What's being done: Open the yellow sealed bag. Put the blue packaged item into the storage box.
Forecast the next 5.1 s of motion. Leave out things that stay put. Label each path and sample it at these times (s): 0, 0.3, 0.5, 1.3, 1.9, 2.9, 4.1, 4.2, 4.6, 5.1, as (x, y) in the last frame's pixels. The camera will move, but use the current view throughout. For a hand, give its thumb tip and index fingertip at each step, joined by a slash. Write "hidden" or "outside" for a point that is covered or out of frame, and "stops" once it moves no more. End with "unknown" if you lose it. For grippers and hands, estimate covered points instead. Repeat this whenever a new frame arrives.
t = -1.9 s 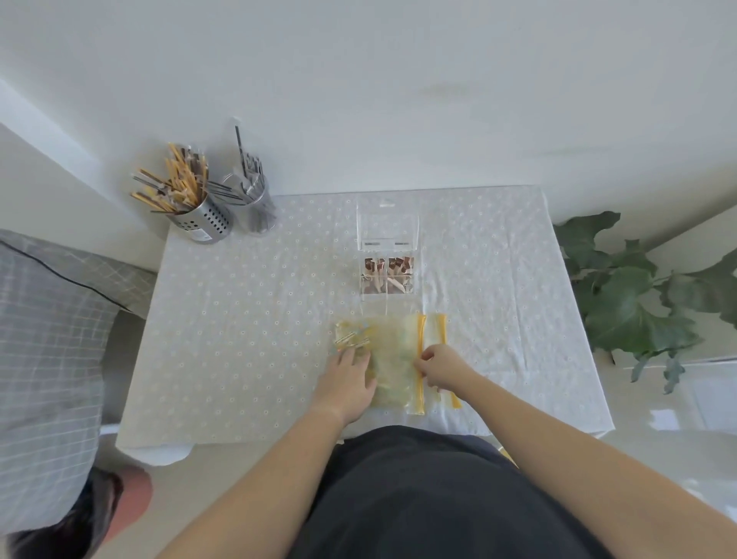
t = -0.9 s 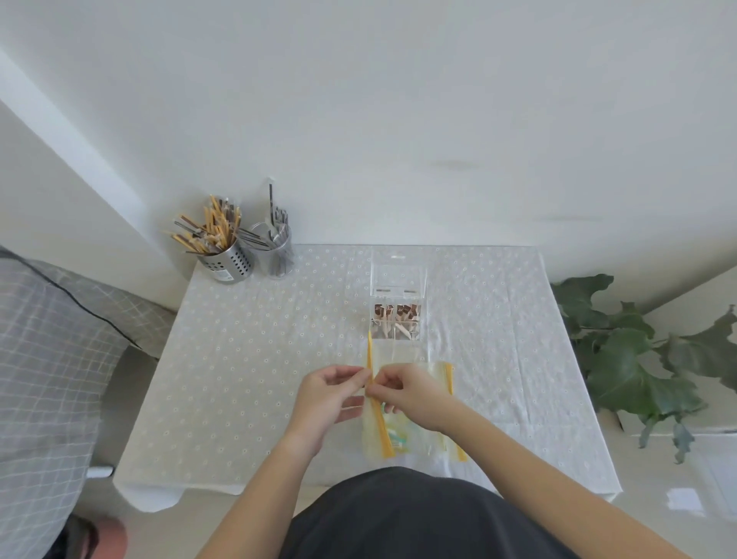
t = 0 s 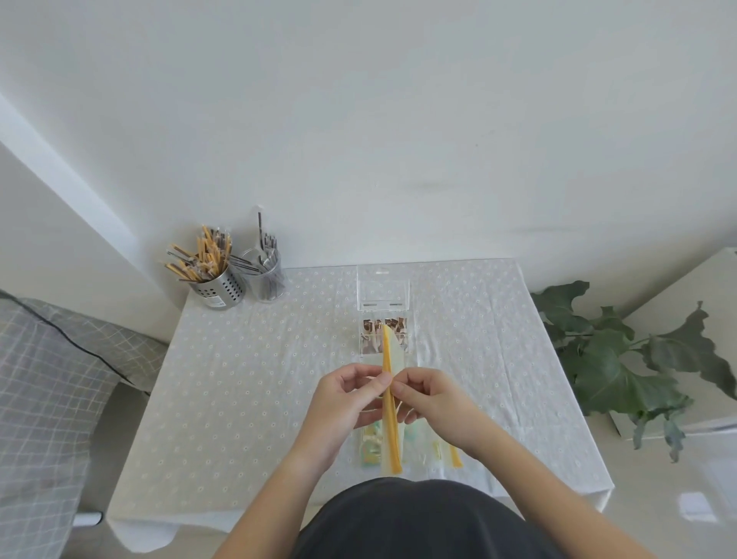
left hand: (387, 376)/(389, 374) (386, 383)/(390, 380) (384, 386)/(392, 384) (386, 388)/(390, 383) (358, 380)/(360, 387) (351, 378)/(381, 377) (338, 383)/(357, 351) (340, 384)/(359, 351) (339, 396)/(353, 363) (341, 402)/(353, 364)
right hand: (393, 382)/(390, 399) (396, 382)/(391, 399) (396, 384)/(392, 401) (395, 385)/(397, 401) (417, 391)/(434, 396) (431, 376)/(432, 377) (396, 391)/(405, 378) (406, 388)/(413, 387) (413, 386)/(416, 391) (440, 395)/(425, 386)

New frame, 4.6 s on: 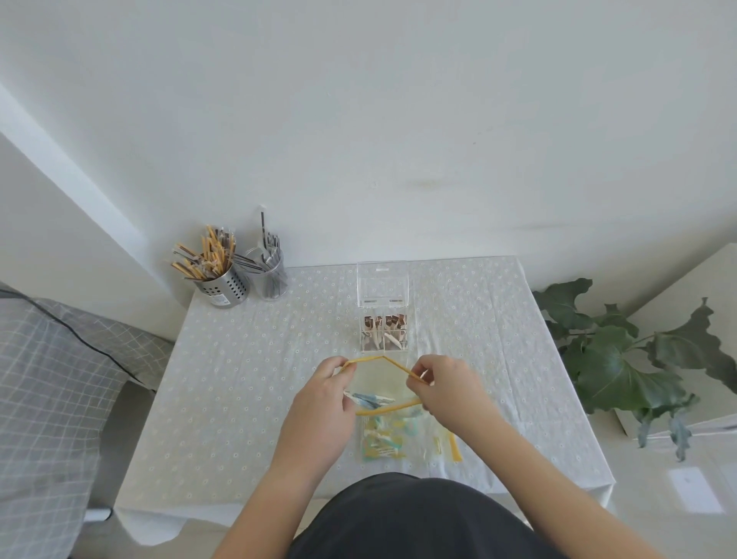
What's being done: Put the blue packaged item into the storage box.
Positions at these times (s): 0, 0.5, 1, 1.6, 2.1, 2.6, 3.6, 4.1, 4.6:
yellow zip bag of blue packets: (379, 392) (383, 386) (381, 390) (386, 402) (376, 392) (337, 382) (325, 401) (327, 399) (329, 396)
bunch of blue-and-white packets: hidden hidden hidden hidden (363, 388) (384, 336) (374, 332) (367, 337) (366, 349)
left hand: (337, 387)/(352, 356) (339, 393)/(352, 357) (359, 398)/(379, 360) (363, 407)/(384, 377) (347, 397)/(360, 352) (303, 390)/(306, 351) (297, 417)/(297, 382) (295, 410)/(301, 376) (295, 405)/(302, 371)
right hand: (410, 379)/(414, 384) (437, 388)/(422, 378) (387, 386)/(375, 375) (385, 390)/(380, 394) (382, 393)/(378, 393) (384, 340)/(380, 341) (371, 337)/(372, 335) (363, 340)/(368, 336) (364, 330)/(364, 329)

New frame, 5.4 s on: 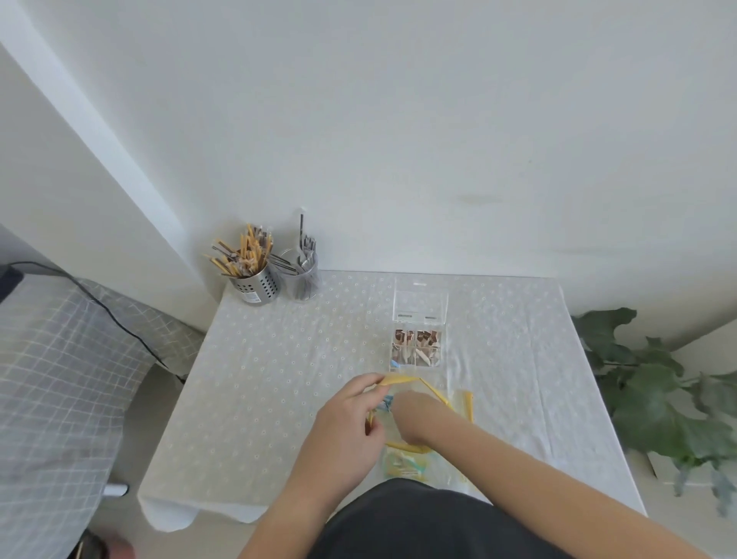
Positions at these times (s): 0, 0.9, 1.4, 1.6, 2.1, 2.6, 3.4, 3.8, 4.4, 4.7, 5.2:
yellow zip bag of blue packets: (401, 414) (401, 421) (377, 402) (366, 399) (357, 408) (361, 420) (389, 409) (399, 422) (399, 426) (402, 428) (392, 418)
bunch of blue-and-white packets: hidden hidden (377, 401) (385, 373) (402, 343) (397, 356) (402, 364) stops
left hand: (374, 416)/(397, 382) (375, 418)/(396, 381) (349, 409)/(363, 368) (333, 407)/(344, 369) (325, 420)/(330, 383) (326, 435)/(334, 396) (367, 414)/(381, 374) (367, 426)/(391, 387) (366, 431)/(389, 388) (372, 427)/(394, 387) (358, 426)/(367, 379)
right hand: (412, 420)/(412, 422) (407, 419)/(412, 428) (391, 395)/(387, 400) (386, 365)/(391, 374) (407, 344)/(407, 340) (404, 354)/(401, 351) (399, 398)/(390, 390) (388, 414)/(390, 422) (400, 397)/(378, 406) (391, 418)/(395, 430) (403, 424)/(402, 429)

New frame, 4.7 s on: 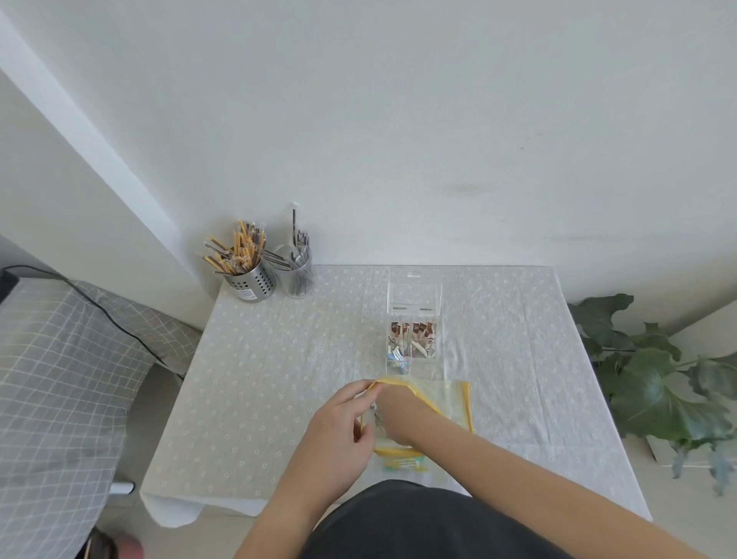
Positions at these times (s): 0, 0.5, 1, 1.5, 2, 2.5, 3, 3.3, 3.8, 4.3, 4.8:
yellow zip bag of blue packets: (396, 420) (386, 410) (356, 405) (354, 411) (350, 407) (371, 396) (365, 397) (380, 401) (390, 406) (396, 412) (397, 415)
bunch of blue-and-white packets: hidden (367, 415) (417, 330) (398, 348) (396, 356) stops
left hand: (366, 420)/(387, 379) (352, 419)/(361, 372) (320, 418)/(319, 375) (320, 425)/(321, 381) (317, 421)/(315, 380) (336, 404)/(343, 363) (354, 415)/(377, 371) (349, 411)/(359, 367) (359, 414)/(374, 370) (361, 417)/(379, 371) (368, 421)/(387, 378)
right hand: (387, 409)/(391, 422) (398, 415)/(396, 420) (420, 328)/(416, 324) (403, 346)/(397, 338) (402, 348)/(399, 344) (388, 350)/(387, 354) (378, 409)/(387, 421) (390, 409)/(393, 417) (387, 409)/(394, 420) (397, 414)/(404, 425) (388, 409)/(394, 417)

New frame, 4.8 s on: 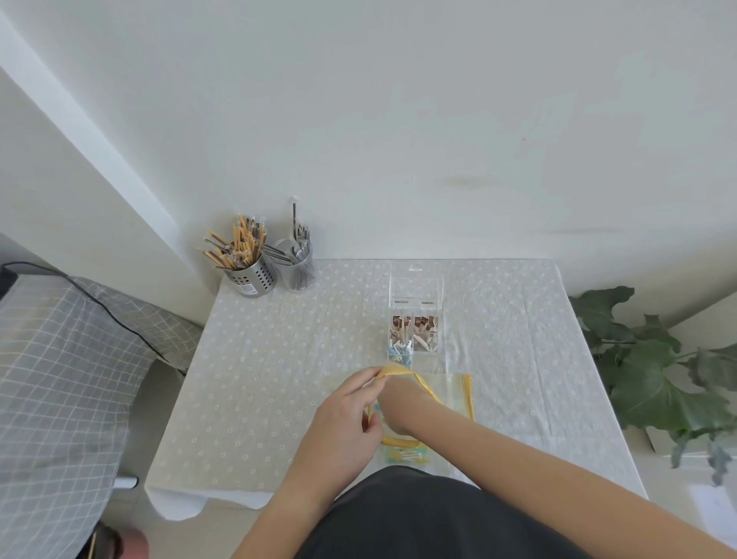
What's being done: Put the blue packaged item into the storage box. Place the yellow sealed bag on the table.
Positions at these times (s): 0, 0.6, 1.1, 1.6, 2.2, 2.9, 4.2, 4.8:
yellow zip bag of blue packets: (401, 407) (399, 413) (383, 403) (342, 400) (337, 410) (344, 409) (358, 377) (405, 344)
bunch of blue-and-white packets: hidden hidden (369, 414) (417, 330) (399, 345) (398, 349) stops
left hand: (371, 413)/(391, 370) (367, 415)/(387, 374) (347, 416)/(359, 366) (305, 420)/(302, 374) (301, 427)/(297, 382) (306, 422)/(304, 379) (318, 381)/(329, 349) (361, 352)/(369, 359)
right hand: (391, 402)/(397, 410) (393, 411)/(396, 418) (377, 406)/(379, 407) (418, 324)/(422, 327) (400, 343)/(405, 348) (409, 344)/(410, 354) (373, 395)/(372, 378) (460, 351)/(457, 366)

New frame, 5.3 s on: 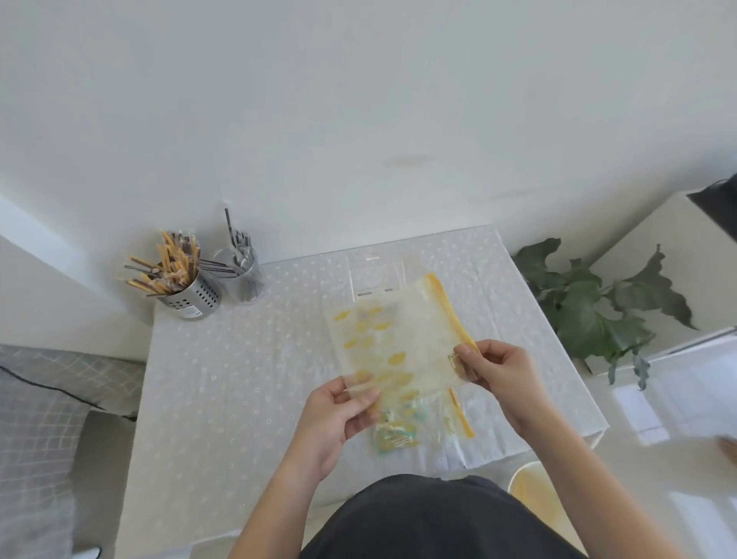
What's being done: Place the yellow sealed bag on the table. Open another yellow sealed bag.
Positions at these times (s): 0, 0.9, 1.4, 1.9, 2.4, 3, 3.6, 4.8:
yellow zip bag of blue packets: (398, 348) (475, 350) (464, 319) (461, 311) stops
yellow zip bag of green packets: (417, 414) (417, 414) (417, 414) (417, 414) (411, 405) (409, 403) (391, 406) (377, 390)
left hand: (378, 398)/(373, 382) (445, 364)/(445, 364) (437, 349)/(437, 348) (436, 349)/(430, 345) (423, 405)/(416, 385) (421, 379)/(417, 380) (364, 381)/(374, 390) (367, 383)/(355, 371)
right hand: (458, 346)/(461, 364) (529, 316)/(523, 322) (509, 305)/(513, 297) (503, 302)/(504, 302) (458, 390)/(457, 387) (435, 388)/(438, 394) (380, 391)/(385, 396) (367, 374)/(374, 383)

